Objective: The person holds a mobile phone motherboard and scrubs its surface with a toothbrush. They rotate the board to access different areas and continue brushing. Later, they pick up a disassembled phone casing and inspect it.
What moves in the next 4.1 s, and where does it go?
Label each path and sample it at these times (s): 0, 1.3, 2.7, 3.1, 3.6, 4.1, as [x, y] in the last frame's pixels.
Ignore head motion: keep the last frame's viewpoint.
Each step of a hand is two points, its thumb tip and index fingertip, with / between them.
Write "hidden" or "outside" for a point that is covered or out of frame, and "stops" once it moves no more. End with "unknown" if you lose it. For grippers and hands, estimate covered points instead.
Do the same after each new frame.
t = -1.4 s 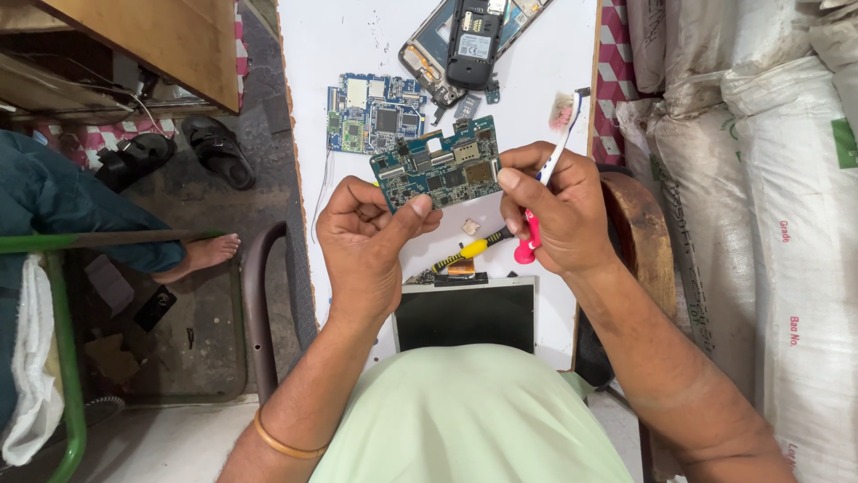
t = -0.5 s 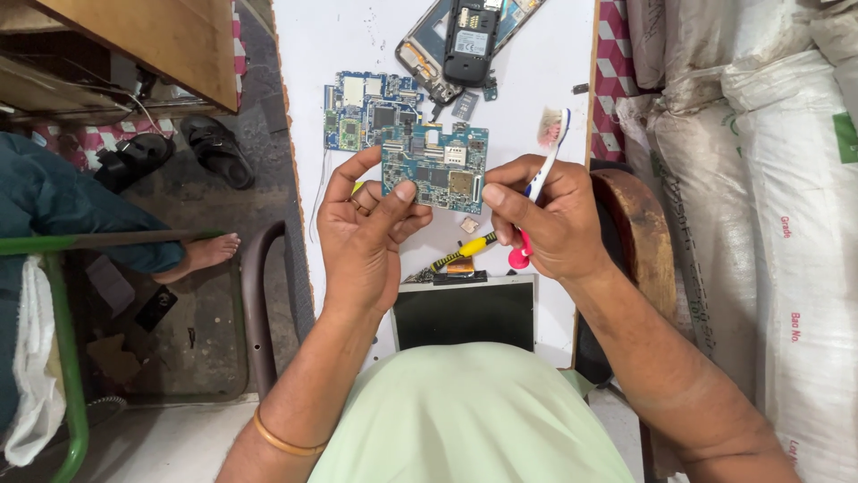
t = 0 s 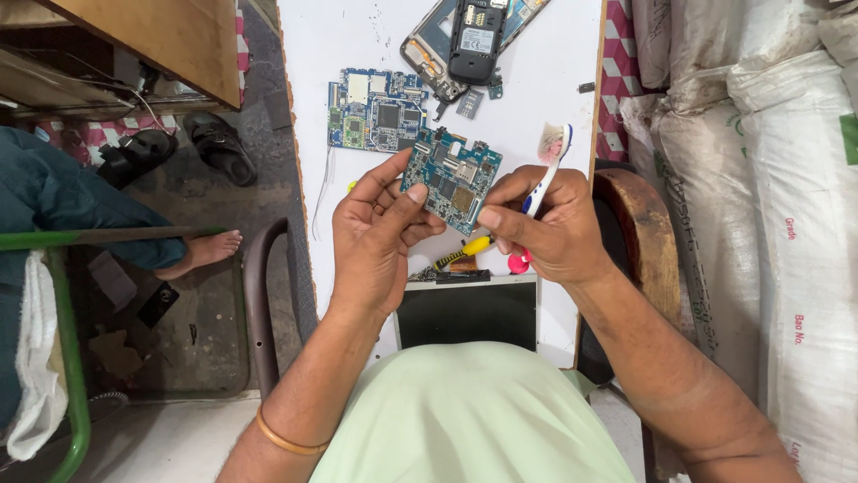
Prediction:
teal phone motherboard: [449, 178] [425, 181] [449, 187] [460, 179] [455, 188] [448, 189]
white and blue toothbrush: [539, 195] [525, 225] [550, 183] [561, 172] [556, 180] [551, 189]
left hand: [421, 192]/[416, 156] [436, 199]/[385, 133] [399, 182]/[400, 174] [413, 192]/[412, 162] [403, 191]/[411, 176] [399, 185]/[405, 174]
right hand: [489, 216]/[491, 213] [463, 231]/[469, 216] [494, 187]/[491, 173] [507, 172]/[504, 157] [502, 182]/[500, 169] [492, 191]/[493, 175]

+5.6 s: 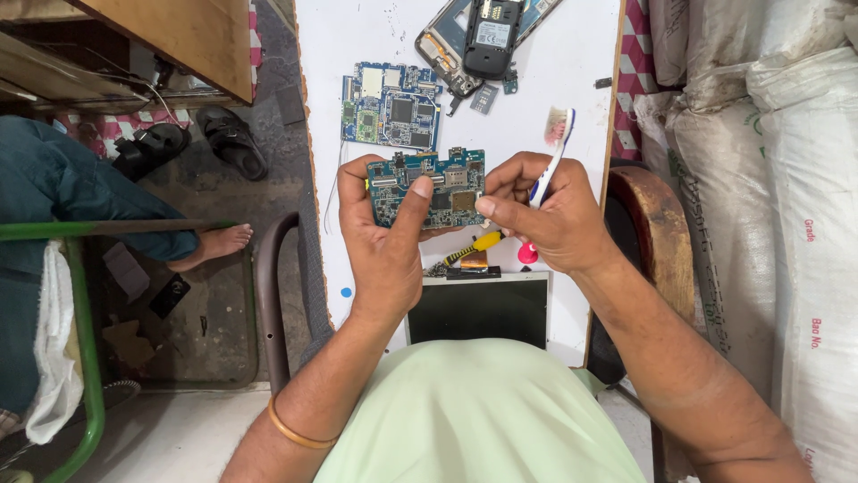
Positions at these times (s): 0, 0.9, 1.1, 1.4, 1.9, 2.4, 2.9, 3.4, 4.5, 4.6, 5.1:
left hand: [423, 180]/[393, 164] [409, 181]/[390, 159] [414, 181]/[390, 157] [407, 180]/[392, 155] [406, 186]/[395, 161] [417, 190]/[404, 160] [416, 190]/[400, 158] [417, 190]/[403, 161] [425, 184]/[412, 177] [423, 183]/[412, 179] [432, 185]/[418, 180]
right hand: [484, 204]/[484, 197] [492, 194]/[486, 181] [493, 195]/[487, 182] [493, 201]/[487, 186] [500, 206]/[492, 198] [499, 208]/[500, 199] [501, 203]/[497, 191] [497, 207]/[502, 199] [492, 211]/[495, 203] [491, 212]/[493, 200] [489, 209]/[490, 198]

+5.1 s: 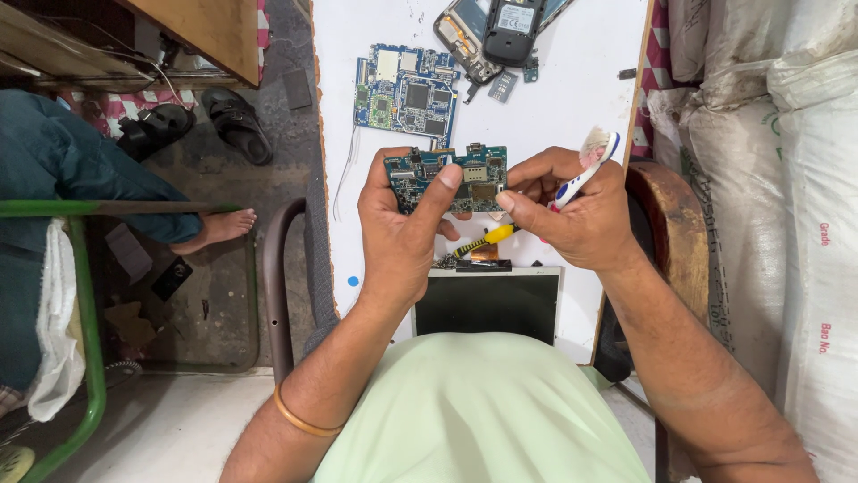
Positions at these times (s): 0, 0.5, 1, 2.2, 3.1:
teal phone motherboard: [446, 180] [446, 180] [464, 158] [468, 159] [478, 155]
white and blue toothbrush: [572, 189] [572, 188] [588, 167] [592, 165] [583, 153]
left hand: [451, 171]/[436, 166] [448, 173]/[437, 166] [421, 156]/[439, 146] [404, 160]/[434, 127] [427, 158]/[438, 133]
right hand: [507, 198]/[508, 187] [507, 198]/[507, 184] [523, 174]/[530, 166] [534, 164]/[526, 154] [529, 151]/[517, 151]

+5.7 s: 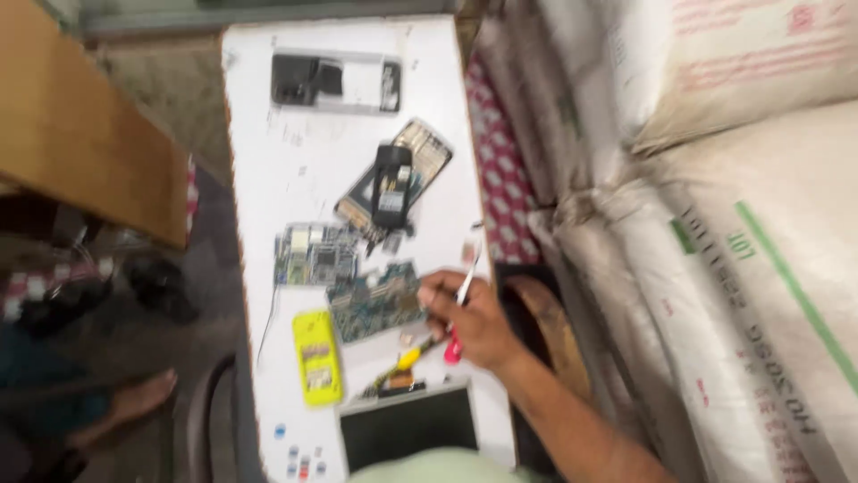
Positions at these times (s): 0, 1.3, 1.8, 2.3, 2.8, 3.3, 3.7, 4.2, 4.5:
left hand: [74, 358]/outside [351, 321]/[330, 285] [351, 328]/[318, 287] [358, 332]/[337, 300] [354, 332]/[336, 306] [371, 338]/[352, 319] [377, 339]/[352, 306] [360, 332]/[335, 293] [359, 332]/[336, 293]
right hand: [425, 293]/[419, 294] [422, 289]/[408, 290] [420, 299]/[410, 294] [416, 310]/[415, 302] [419, 306]/[417, 303] [415, 308]/[415, 296] [406, 309]/[428, 310] [412, 309]/[407, 305] [414, 308]/[408, 306]

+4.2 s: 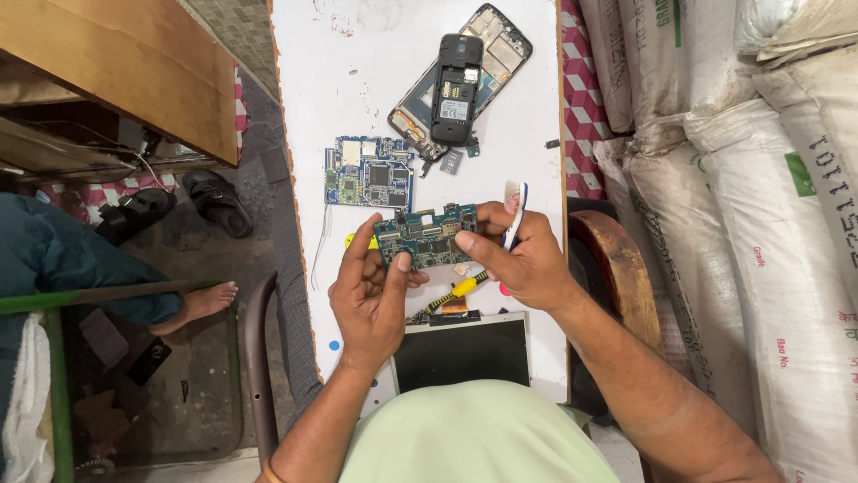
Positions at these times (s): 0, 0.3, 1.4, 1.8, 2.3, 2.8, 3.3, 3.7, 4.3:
teal phone motherboard: [429, 237] [429, 238] [431, 239] [446, 221] [446, 219] [445, 217] [444, 213] [445, 216] [449, 218]
white and blue toothbrush: [511, 236] [513, 235] [521, 222] [536, 212] [537, 210] [534, 209] [534, 212] [537, 211] [539, 206]
left hand: [405, 260]/[380, 216] [404, 260]/[380, 216] [396, 261]/[382, 218] [385, 261]/[393, 229] [397, 266]/[403, 255] [398, 266]/[403, 258] [398, 263]/[403, 255] [399, 264]/[405, 258] [407, 266]/[413, 265]
right hand: [465, 240]/[458, 235] [467, 238]/[460, 236] [483, 215]/[465, 223] [498, 202]/[481, 207] [499, 200]/[482, 207] [499, 197]/[479, 204] [500, 205]/[476, 207] [503, 205]/[481, 211] [509, 203]/[492, 218]

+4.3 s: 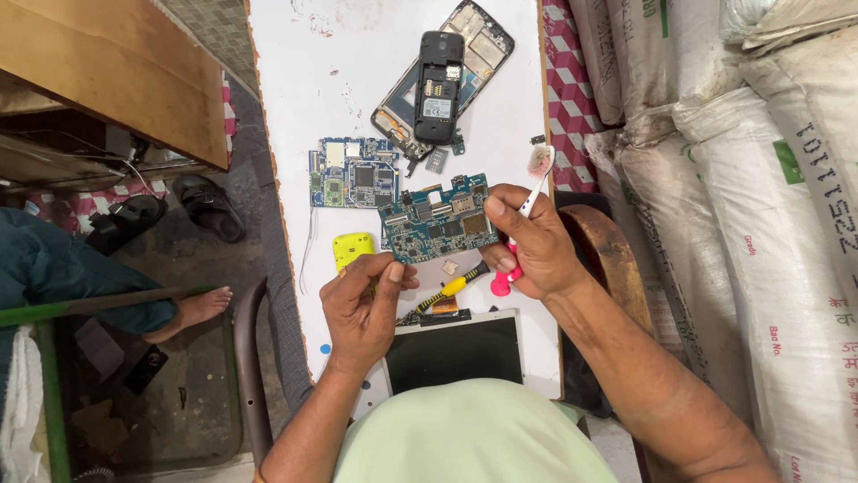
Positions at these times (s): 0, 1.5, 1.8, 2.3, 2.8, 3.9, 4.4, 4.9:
teal phone motherboard: [438, 220] [419, 218] [421, 220] [410, 214] [406, 214] [408, 211] [409, 209] [414, 198]
white and blue toothbrush: [527, 207] [516, 220] [514, 219] [513, 219] [511, 216] [513, 214] [516, 215] [522, 209]
left hand: [398, 269]/[404, 268] [377, 264]/[381, 250] [377, 263]/[379, 251] [366, 263]/[371, 253] [364, 264]/[370, 255] [366, 263]/[373, 256] [371, 263]/[377, 256] [387, 255]/[361, 210]
right hand: [497, 204]/[480, 219] [466, 229]/[455, 221] [458, 240]/[457, 226] [463, 237]/[447, 202] [471, 225]/[447, 194] [470, 221]/[448, 192] [473, 218]/[456, 195] [478, 215]/[461, 194]

